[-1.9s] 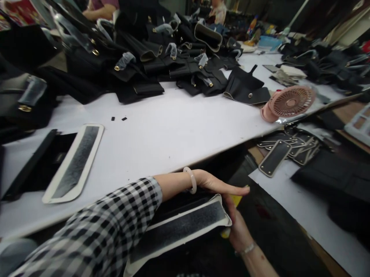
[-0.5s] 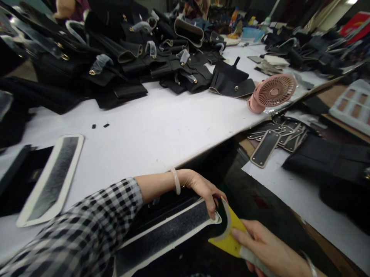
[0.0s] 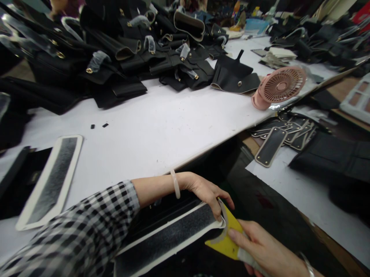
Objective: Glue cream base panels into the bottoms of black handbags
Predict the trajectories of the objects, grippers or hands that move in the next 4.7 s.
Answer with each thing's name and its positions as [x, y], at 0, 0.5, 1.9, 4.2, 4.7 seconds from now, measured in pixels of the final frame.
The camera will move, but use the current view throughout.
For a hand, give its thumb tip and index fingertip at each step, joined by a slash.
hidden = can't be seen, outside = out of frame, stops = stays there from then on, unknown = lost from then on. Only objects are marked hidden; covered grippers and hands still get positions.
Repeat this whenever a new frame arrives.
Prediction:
black handbag with cream-edged base panel: [169, 239] [168, 238] [161, 245] [176, 245] [177, 239]
yellow notched scraper tool: [234, 243] [232, 244] [203, 252] [218, 190] [226, 193]
left hand: [221, 225]/[235, 210] [220, 222]/[234, 205] [217, 197]/[217, 194] [206, 203]/[203, 214] [206, 203]/[193, 171]
right hand: [225, 228]/[226, 241] [223, 229]/[226, 243] [201, 241]/outside [214, 184]/[220, 195] [214, 184]/[227, 188]

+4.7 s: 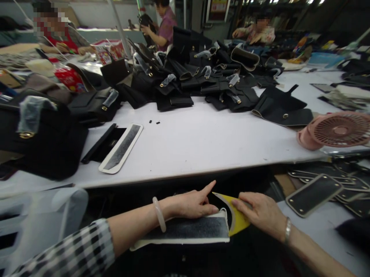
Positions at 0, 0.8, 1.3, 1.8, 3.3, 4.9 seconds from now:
black handbag with cream-edged base panel: [185, 230] [188, 231] [186, 232] [181, 229] [183, 226] [159, 223]
yellow notched scraper tool: [240, 215] [240, 210] [236, 222] [229, 236] [246, 227] hidden
left hand: [219, 212]/[214, 181] [220, 209]/[219, 211] [220, 211]/[218, 213] [220, 206]/[221, 211] [225, 212]/[230, 212] [134, 213]/[152, 203]
right hand: [231, 201]/[243, 212] [220, 195]/[231, 202] [221, 200]/[231, 211] [226, 213]/[231, 229] [234, 217]/[228, 209] unknown

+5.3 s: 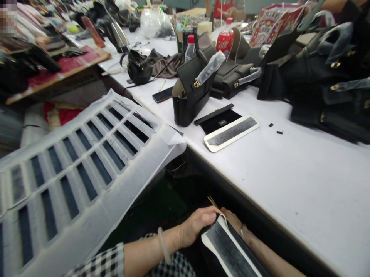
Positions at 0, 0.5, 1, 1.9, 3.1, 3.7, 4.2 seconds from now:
black handbag with cream-edged base panel: [233, 252] [237, 256] [234, 254] [228, 248] [229, 255] [240, 271] [245, 271]
yellow notched scraper tool: [215, 205] [255, 228] [238, 217] [234, 213] [237, 222] [235, 243] [266, 235]
left hand: [215, 214]/[227, 222] [215, 214]/[224, 224] [215, 214]/[222, 210] [216, 217]/[217, 197] [217, 216]/[226, 208] [216, 208]/[226, 210] [218, 218]/[227, 211]
right hand: [214, 210]/[218, 219] [258, 234]/[252, 234] [227, 204]/[240, 207] [217, 202]/[227, 203] [219, 205]/[227, 211] [224, 217]/[231, 226] [255, 214]/[252, 230]

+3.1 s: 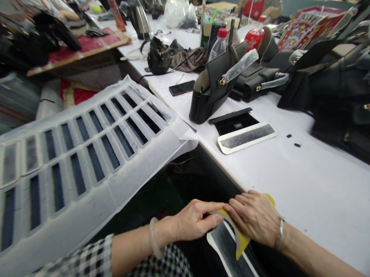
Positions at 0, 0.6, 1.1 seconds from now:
black handbag with cream-edged base panel: [234, 258] [244, 276] [248, 276]
yellow notched scraper tool: [243, 227] [239, 247] [273, 245]
left hand: [225, 218]/[233, 211] [225, 210]/[232, 214] [225, 220]/[233, 215]
right hand: [226, 207]/[233, 214] [230, 220]/[235, 230] [266, 223]/[257, 238]

